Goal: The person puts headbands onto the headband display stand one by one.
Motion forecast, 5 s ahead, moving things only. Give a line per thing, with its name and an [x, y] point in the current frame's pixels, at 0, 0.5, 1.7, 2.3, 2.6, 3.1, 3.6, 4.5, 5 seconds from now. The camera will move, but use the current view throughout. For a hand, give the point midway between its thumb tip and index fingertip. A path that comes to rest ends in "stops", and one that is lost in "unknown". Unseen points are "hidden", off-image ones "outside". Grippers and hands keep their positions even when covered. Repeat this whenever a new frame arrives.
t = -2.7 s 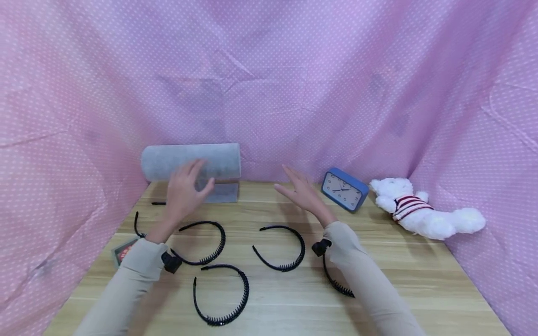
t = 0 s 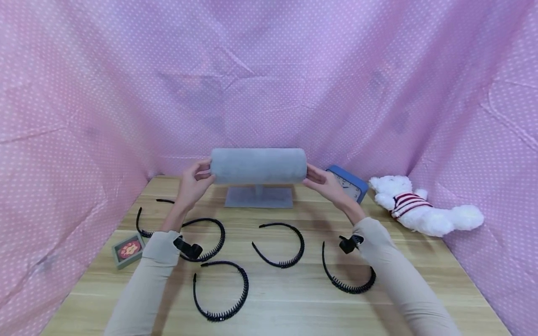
black toothed headband: [350, 289] [350, 289] [350, 289] [339, 275] [335, 273] [322, 260] [316, 242] [314, 203] [314, 185]
left hand: [210, 168] [214, 165] [223, 160] stops
right hand: [303, 172] [308, 173] [319, 264] [316, 244] [315, 241] [321, 221] [327, 208] [337, 181] [336, 171]

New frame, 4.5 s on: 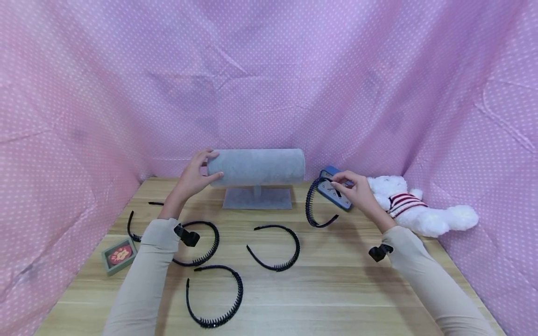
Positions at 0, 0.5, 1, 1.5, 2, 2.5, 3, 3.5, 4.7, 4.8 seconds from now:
black toothed headband: [308, 205] [309, 186] [300, 168] [293, 161] [288, 162] [288, 161] [288, 161] [289, 162] [295, 164] [295, 165]
right hand: [332, 183] [331, 173] [321, 161] [315, 157] [312, 160] [308, 158] [305, 158] [304, 159] [299, 151] [299, 151]

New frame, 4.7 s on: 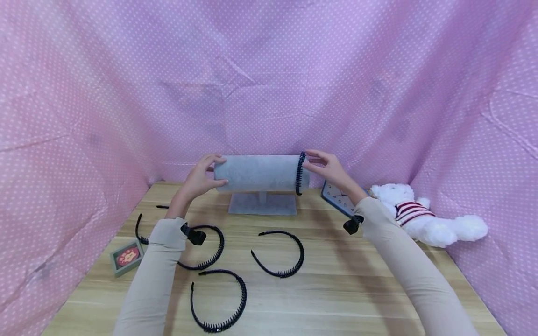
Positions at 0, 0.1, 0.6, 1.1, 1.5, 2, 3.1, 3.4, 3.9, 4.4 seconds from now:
black toothed headband: [300, 170] [300, 170] [299, 170] [299, 170] [295, 171] [288, 171] [259, 171] [254, 171] [239, 172] [233, 172]
right hand: [304, 157] [304, 157] [300, 159] [297, 163] [293, 165] [285, 165] [256, 161] [251, 161] [233, 166] [227, 167]

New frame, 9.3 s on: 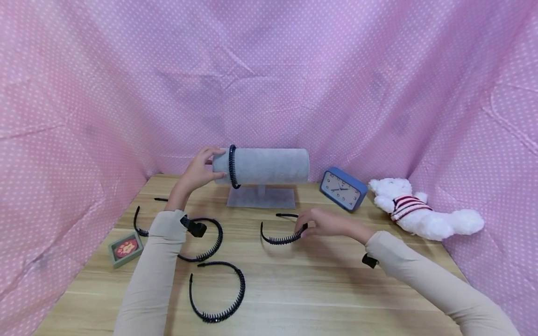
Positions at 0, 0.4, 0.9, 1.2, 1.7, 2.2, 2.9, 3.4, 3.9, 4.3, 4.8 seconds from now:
black toothed headband: [297, 235] [298, 224] [304, 206] [316, 188] [333, 176] [342, 171] [331, 164] [321, 161] [313, 162] stops
right hand: [296, 238] [300, 225] [309, 207] [322, 193] [336, 182] [346, 176] [333, 170] [321, 161] [312, 160] [309, 160] [308, 158]

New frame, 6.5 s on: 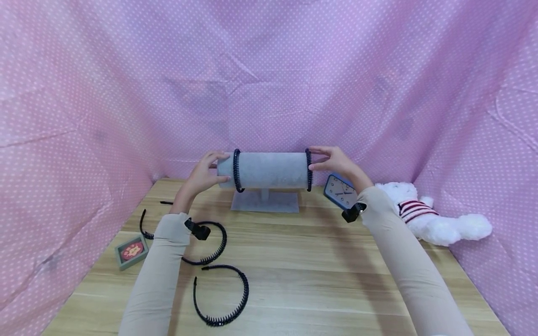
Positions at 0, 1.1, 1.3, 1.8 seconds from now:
black toothed headband: [309, 167] [300, 168] [298, 168] [290, 169]
right hand: [308, 157] [298, 157] [295, 158] [287, 161]

